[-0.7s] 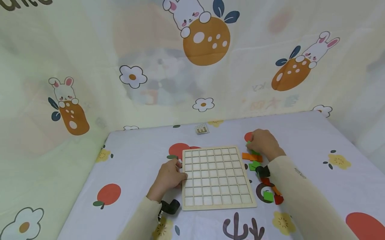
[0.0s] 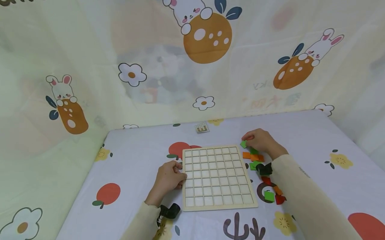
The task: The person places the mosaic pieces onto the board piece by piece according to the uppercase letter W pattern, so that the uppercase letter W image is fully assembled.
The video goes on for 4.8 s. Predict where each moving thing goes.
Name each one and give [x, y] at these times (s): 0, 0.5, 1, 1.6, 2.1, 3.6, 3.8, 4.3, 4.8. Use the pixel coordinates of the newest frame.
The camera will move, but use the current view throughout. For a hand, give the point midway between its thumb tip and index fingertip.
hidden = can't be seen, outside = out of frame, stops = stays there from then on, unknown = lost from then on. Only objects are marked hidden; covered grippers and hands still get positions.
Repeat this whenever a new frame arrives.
green square tile: [244, 144] [242, 146] [243, 144] [235, 155] [230, 162] stops
right hand: [248, 141] [247, 145] [246, 145] [241, 155] [236, 162] stops

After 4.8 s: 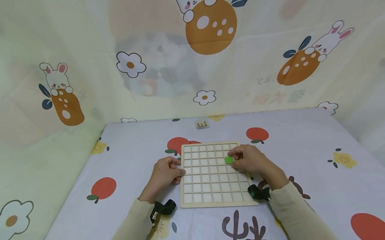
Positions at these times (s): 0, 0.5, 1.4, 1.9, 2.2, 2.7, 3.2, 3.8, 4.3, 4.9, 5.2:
orange square tile: hidden [246, 152] [247, 153] [246, 152] [245, 153] [244, 154] [236, 157] [232, 166] stops
right hand: [235, 158] [250, 146] [252, 153] [248, 149] [249, 151] [247, 154] [240, 157] [237, 166] stops

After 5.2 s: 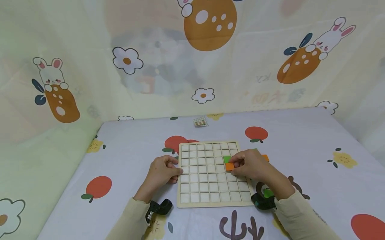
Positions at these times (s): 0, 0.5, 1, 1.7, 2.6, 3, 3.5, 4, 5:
green square tile: hidden hidden hidden hidden hidden [266, 173] [265, 171] [247, 170] [232, 175]
right hand: [235, 167] [234, 167] [235, 167] [234, 166] [262, 166] [268, 172] [267, 173] [250, 172] [238, 175]

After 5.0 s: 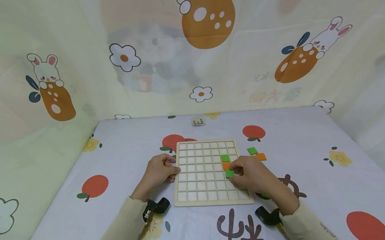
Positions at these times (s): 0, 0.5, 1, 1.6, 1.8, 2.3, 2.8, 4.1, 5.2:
red quarter-circle tile: hidden hidden hidden hidden hidden hidden hidden [259, 177] [238, 182]
right hand: [236, 173] [235, 174] [235, 175] [234, 175] [235, 175] [234, 173] [252, 159] [266, 175] [244, 180]

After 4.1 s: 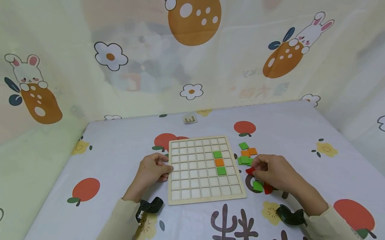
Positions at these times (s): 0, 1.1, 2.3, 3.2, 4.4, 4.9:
red quarter-circle tile: [250, 171] [230, 178] [223, 180] stops
right hand: [257, 170] [236, 175] [228, 176] [228, 176] [242, 166] [251, 160]

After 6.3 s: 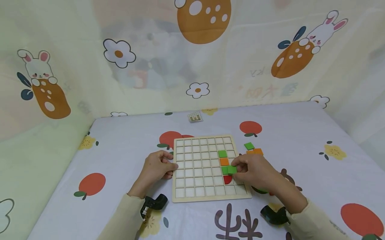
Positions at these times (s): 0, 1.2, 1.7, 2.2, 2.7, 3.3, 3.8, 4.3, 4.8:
green square tile: [232, 170] [219, 178] stops
right hand: [237, 170] [225, 178] [225, 179] [224, 179] [224, 179] [224, 174] [248, 151] [261, 151] [261, 153]

